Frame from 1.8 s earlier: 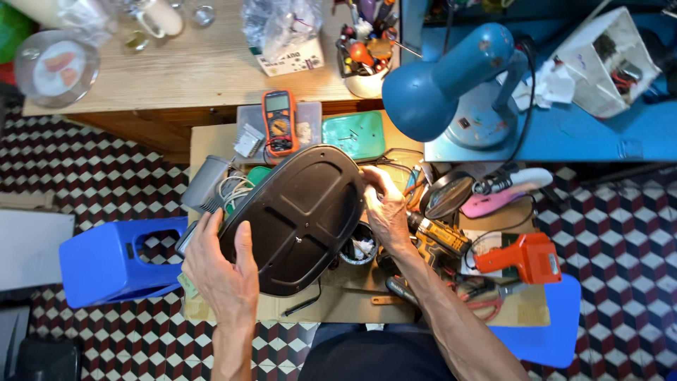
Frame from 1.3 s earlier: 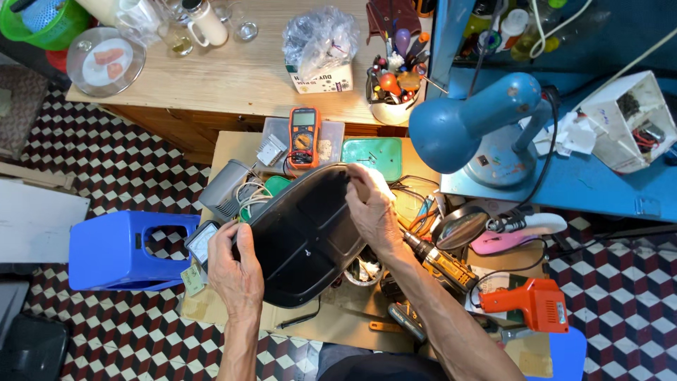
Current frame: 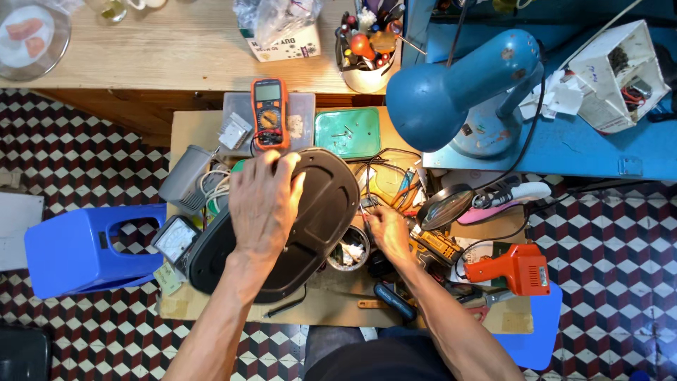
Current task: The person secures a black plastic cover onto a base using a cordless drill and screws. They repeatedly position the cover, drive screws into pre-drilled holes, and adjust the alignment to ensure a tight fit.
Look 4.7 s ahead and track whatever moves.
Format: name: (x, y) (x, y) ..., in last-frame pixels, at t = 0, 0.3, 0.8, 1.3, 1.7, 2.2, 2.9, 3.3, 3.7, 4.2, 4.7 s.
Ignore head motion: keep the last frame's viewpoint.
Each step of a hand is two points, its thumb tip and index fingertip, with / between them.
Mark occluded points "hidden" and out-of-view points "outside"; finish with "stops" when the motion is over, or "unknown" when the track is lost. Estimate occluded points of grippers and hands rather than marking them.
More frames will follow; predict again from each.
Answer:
black oval appliance with plastic cover: (280, 225) (286, 224) (293, 233) (287, 243) (287, 244) (288, 244) (285, 247) (282, 244) (283, 240) (280, 255) (276, 263)
small dark-handled screwdriver: (365, 211) (360, 204) (360, 204) (366, 179) (365, 175) (354, 162) (347, 170) (355, 163) (362, 156) (372, 147) (385, 195)
left hand: (303, 180)/(294, 159) (301, 183)/(290, 165) (307, 180)/(295, 166) (307, 184)/(296, 173) (308, 185)/(296, 172) (312, 191)/(300, 169) (332, 192)/(336, 162) (337, 187)/(331, 166) (350, 164)/(340, 164) (356, 181)/(356, 171) (365, 225)/(358, 211)
right hand: (372, 215)/(374, 215) (363, 216)/(370, 214) (368, 228)/(367, 214) (374, 186)/(368, 173) (376, 182)/(368, 172) (359, 164)/(360, 160) (346, 167)/(363, 165) (345, 158)/(360, 171) (360, 164)/(365, 142) (366, 232)/(360, 214) (365, 228)/(364, 212)

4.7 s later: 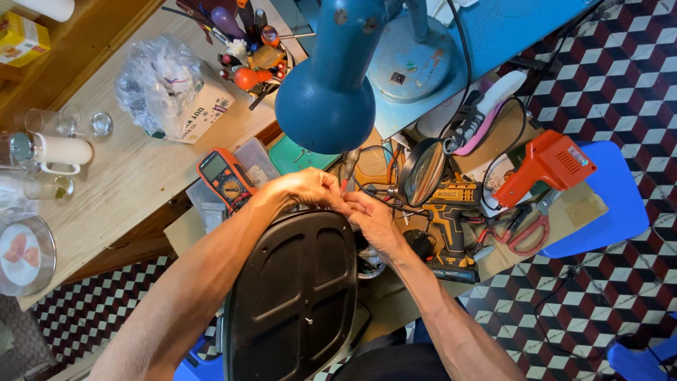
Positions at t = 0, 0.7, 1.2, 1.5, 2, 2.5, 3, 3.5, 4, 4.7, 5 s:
small dark-handled screwdriver: (347, 173) (352, 168) (355, 164) (348, 163) (352, 181) (350, 200) (349, 198) (360, 215) (356, 217) (357, 221) (357, 211)
left hand: (347, 210)/(334, 202) (340, 193)/(324, 201) (343, 206)/(334, 196) (327, 215)/(330, 208) (327, 216)/(326, 212) (330, 225)/(324, 212) (331, 229)/(330, 222) (329, 225)/(325, 218) (331, 216)/(322, 222) (335, 226)/(338, 227) (331, 228)/(337, 227)
right hand: (346, 213)/(340, 199) (342, 236)/(346, 213) (344, 174)/(343, 184) (342, 175)/(341, 183) (349, 201)/(352, 208) (353, 217)/(345, 216) (351, 216)/(345, 217) (351, 226)/(352, 231) (352, 230)/(352, 238) (348, 235)/(349, 239) (354, 223)/(353, 234)

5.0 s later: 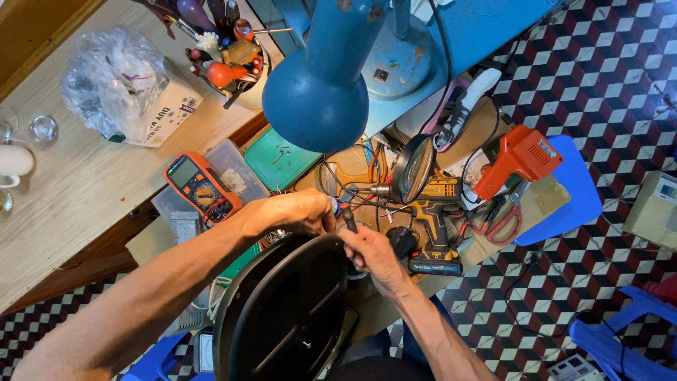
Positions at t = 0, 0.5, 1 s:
small dark-handled screwdriver: (349, 221) (363, 211) (380, 212)
right hand: (347, 234)/(346, 245) (379, 228)/(374, 222) (410, 219)/(423, 215)

